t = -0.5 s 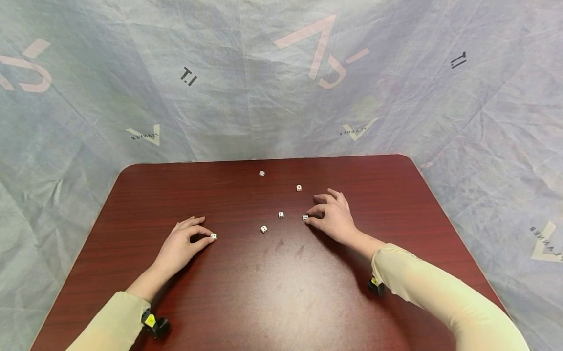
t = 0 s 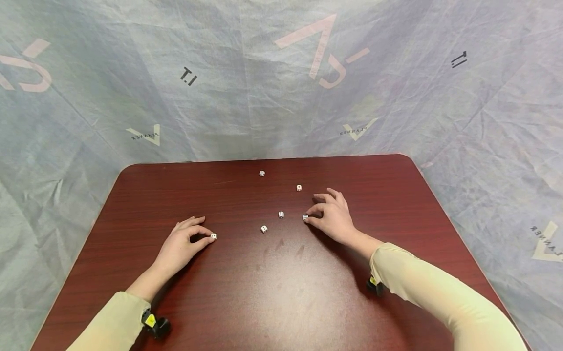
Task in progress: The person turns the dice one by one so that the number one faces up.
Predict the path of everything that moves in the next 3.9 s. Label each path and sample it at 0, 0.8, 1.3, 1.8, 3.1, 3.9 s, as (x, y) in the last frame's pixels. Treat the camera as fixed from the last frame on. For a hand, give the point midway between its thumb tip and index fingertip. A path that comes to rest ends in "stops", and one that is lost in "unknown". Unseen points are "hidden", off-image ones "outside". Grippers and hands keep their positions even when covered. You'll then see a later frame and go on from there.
small white die: (305, 217) (305, 217) (304, 208) (304, 205) (301, 218) (304, 219)
right hand: (307, 219) (307, 219) (306, 211) (306, 207) (304, 221) (307, 221)

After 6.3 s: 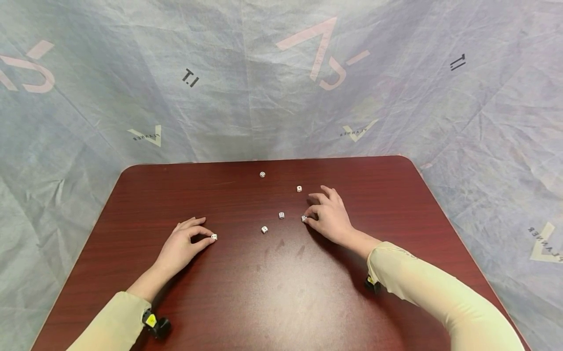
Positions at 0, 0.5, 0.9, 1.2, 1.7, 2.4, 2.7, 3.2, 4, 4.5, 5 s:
small white die: (304, 218) (302, 212) (302, 205) (301, 208) (300, 218) (300, 219) (302, 220) (302, 220) (302, 220) (305, 216) (312, 201)
right hand: (306, 220) (305, 214) (305, 206) (304, 210) (303, 220) (303, 222) (304, 222) (306, 222) (304, 223) (307, 218) (314, 204)

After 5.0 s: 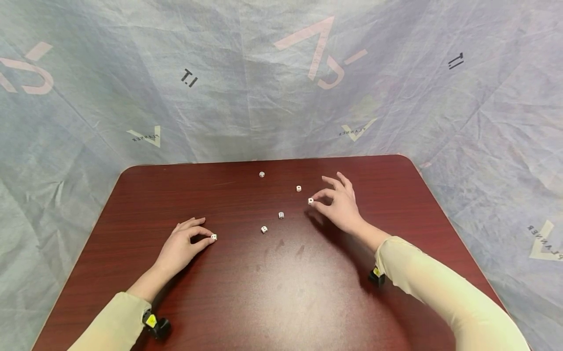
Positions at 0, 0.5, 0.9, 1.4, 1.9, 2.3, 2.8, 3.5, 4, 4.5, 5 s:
small white die: (311, 201) (313, 184) (311, 179) (308, 181) (306, 187) stops
right hand: (313, 204) (315, 187) (314, 181) (311, 183) (309, 189) (309, 189) (309, 189) (315, 179) (316, 177) (304, 184) (287, 209)

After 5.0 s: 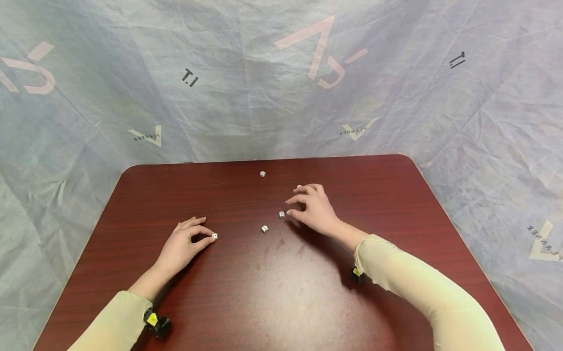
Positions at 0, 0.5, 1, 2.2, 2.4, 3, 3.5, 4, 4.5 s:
small white die: (281, 214) (281, 215) (281, 214) (315, 209) (312, 215) (311, 219) stops
right hand: (288, 208) (283, 215) (283, 216) (316, 211) (315, 218) (313, 222) stops

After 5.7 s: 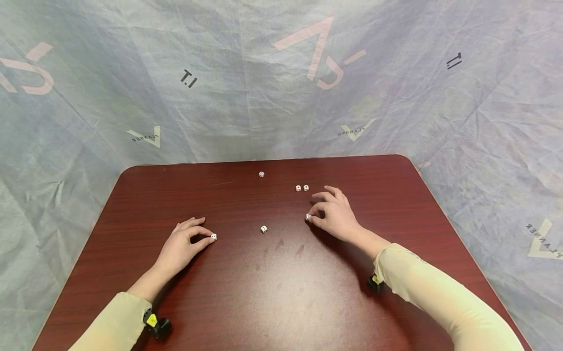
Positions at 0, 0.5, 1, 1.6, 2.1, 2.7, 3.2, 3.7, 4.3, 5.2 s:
small white die: (308, 216) (304, 209) (303, 205) (302, 216) stops
right hand: (310, 219) (306, 210) (306, 207) (306, 218) (306, 220) (307, 221) (308, 220) (312, 212) (311, 212) (306, 220)

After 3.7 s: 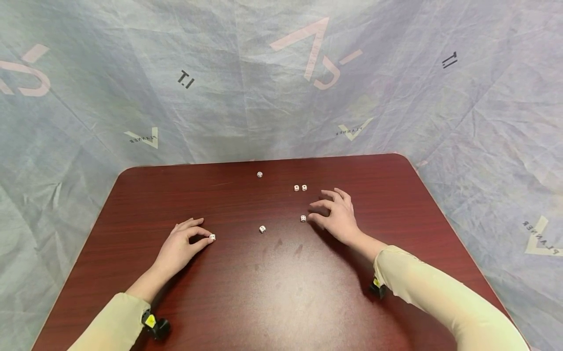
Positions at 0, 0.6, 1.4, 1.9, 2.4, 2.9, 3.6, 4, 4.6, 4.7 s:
small white die: (303, 218) (303, 218) (303, 218) (303, 219) (303, 219) (302, 216) (300, 205) (301, 205) (300, 215) (300, 216)

